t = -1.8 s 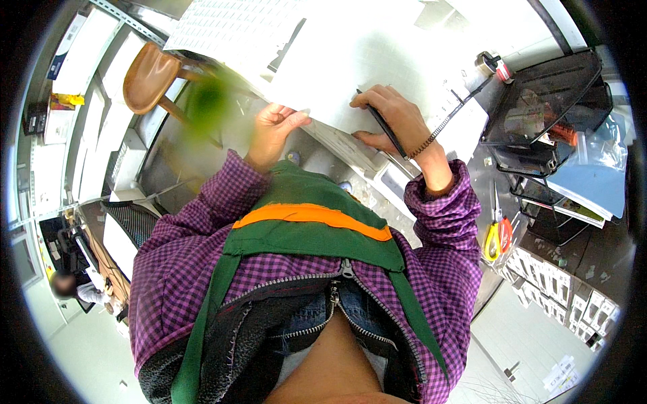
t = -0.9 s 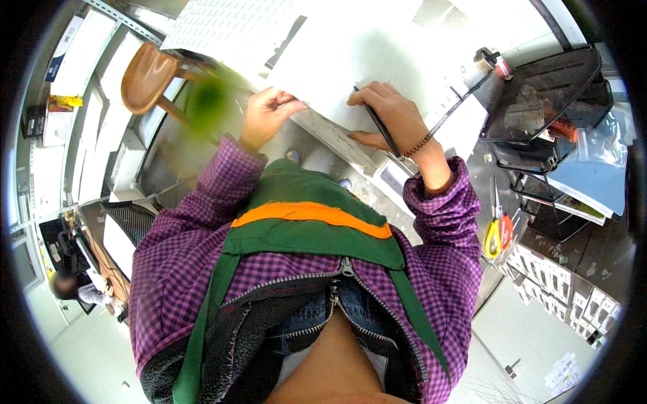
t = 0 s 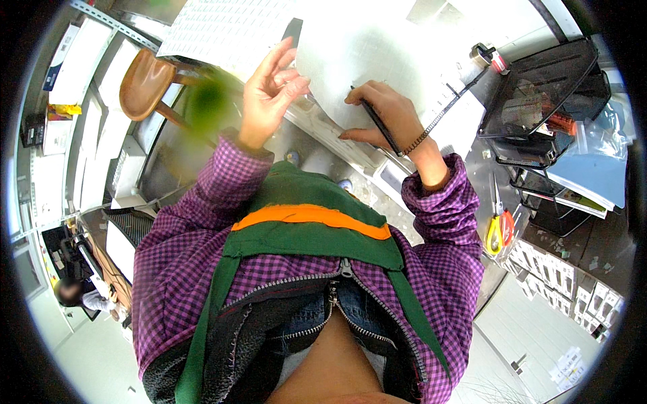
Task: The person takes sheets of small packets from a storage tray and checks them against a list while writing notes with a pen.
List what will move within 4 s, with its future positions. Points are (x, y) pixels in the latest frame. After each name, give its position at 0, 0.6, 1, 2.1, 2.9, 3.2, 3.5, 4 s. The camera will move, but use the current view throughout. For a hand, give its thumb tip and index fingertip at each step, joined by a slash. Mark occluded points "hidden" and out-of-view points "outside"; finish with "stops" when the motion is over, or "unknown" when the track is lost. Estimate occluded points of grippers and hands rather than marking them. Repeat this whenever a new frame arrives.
black pen with coiled cord: (376, 121) (374, 123) (377, 122) (453, 85) (446, 84) (437, 86) stops
white sheet of small green packets: (359, 61) (360, 60) (359, 64) (351, 85) (338, 83) stops
left hand: (303, 80)/(289, 42) (291, 69)/(288, 41) (285, 69)/(284, 42) (245, 101)/(244, 76) (403, 99)/(390, 68) (403, 97)/(390, 69) (398, 95)/(389, 69) (397, 97)/(391, 69)
right hand: (347, 132)/(354, 102) (353, 126)/(352, 105) (353, 127)/(352, 105) (435, 73)/(453, 66) (420, 67)/(417, 58) (406, 73)/(406, 62) (407, 74)/(407, 61) (400, 78)/(403, 65)

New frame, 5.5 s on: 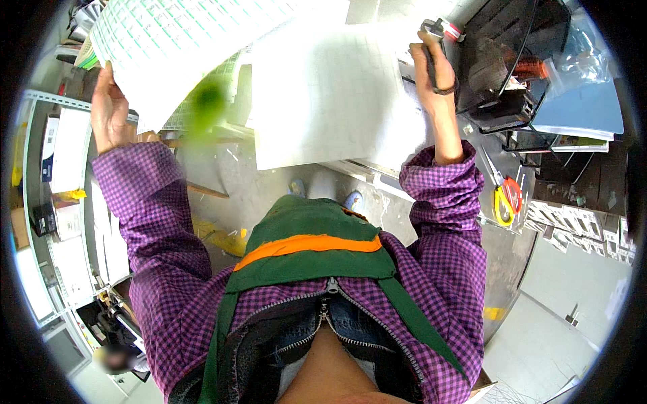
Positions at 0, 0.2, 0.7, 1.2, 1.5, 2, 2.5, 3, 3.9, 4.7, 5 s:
black pen with coiled cord: (430, 67) (426, 72) (381, 84) (382, 87) (385, 85) (385, 86) (390, 84) (393, 85) (408, 76) (466, 69) (466, 69)
white sheet of small green packets: (187, 42) (196, 65) (194, 72) (194, 77) (194, 77) (194, 77) (194, 77) (194, 77) (194, 77) hidden hidden
white sheet of small green packets: (329, 96) (329, 96) (329, 96) (329, 96) (329, 96) (329, 96) (329, 96) (329, 96) (316, 97) (155, 55) (180, 64)
left hand: (116, 64)/(128, 54) (141, 83)/(148, 80) (158, 50)/(150, 41) (296, 114)/(299, 94) (296, 112)/(299, 94) (296, 111)/(299, 93) (298, 111)/(300, 93) (299, 110)/(299, 93) (310, 166)/(324, 126) (147, 107)/(137, 96) (168, 113)/(164, 110)
right hand: (415, 50)/(417, 37) (392, 58)/(383, 52) (355, 96)/(360, 94) (354, 99)/(359, 95) (356, 97)/(362, 94) (357, 97)/(363, 95) (362, 93)/(367, 90) (363, 95)/(368, 93) (379, 74)/(380, 76) (444, 47)/(440, 48) (440, 45)/(438, 49)

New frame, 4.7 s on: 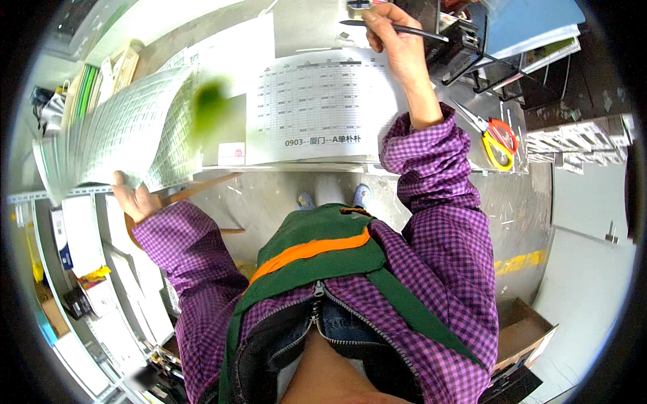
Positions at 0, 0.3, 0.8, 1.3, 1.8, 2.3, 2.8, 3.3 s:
black pen with coiled cord: (394, 28) (394, 29) (391, 31) (384, 32) (383, 35) (381, 36) (383, 36) (390, 63)
white sheet of small green packets: (121, 131) (148, 129) (157, 124) (162, 125) stops
left hand: (133, 178)/(121, 171) (154, 176)/(151, 174) (151, 178)/(142, 179) (163, 168)/(145, 175) (236, 119)/(224, 103) (266, 102)/(253, 84) stops
right hand: (362, 17)/(361, 20) (357, 18)/(359, 22) (352, 21)/(354, 25) (345, 25)/(347, 28) (352, 23)/(354, 33) (351, 23)/(353, 35) (351, 24)/(351, 34) (374, 70)/(376, 75)

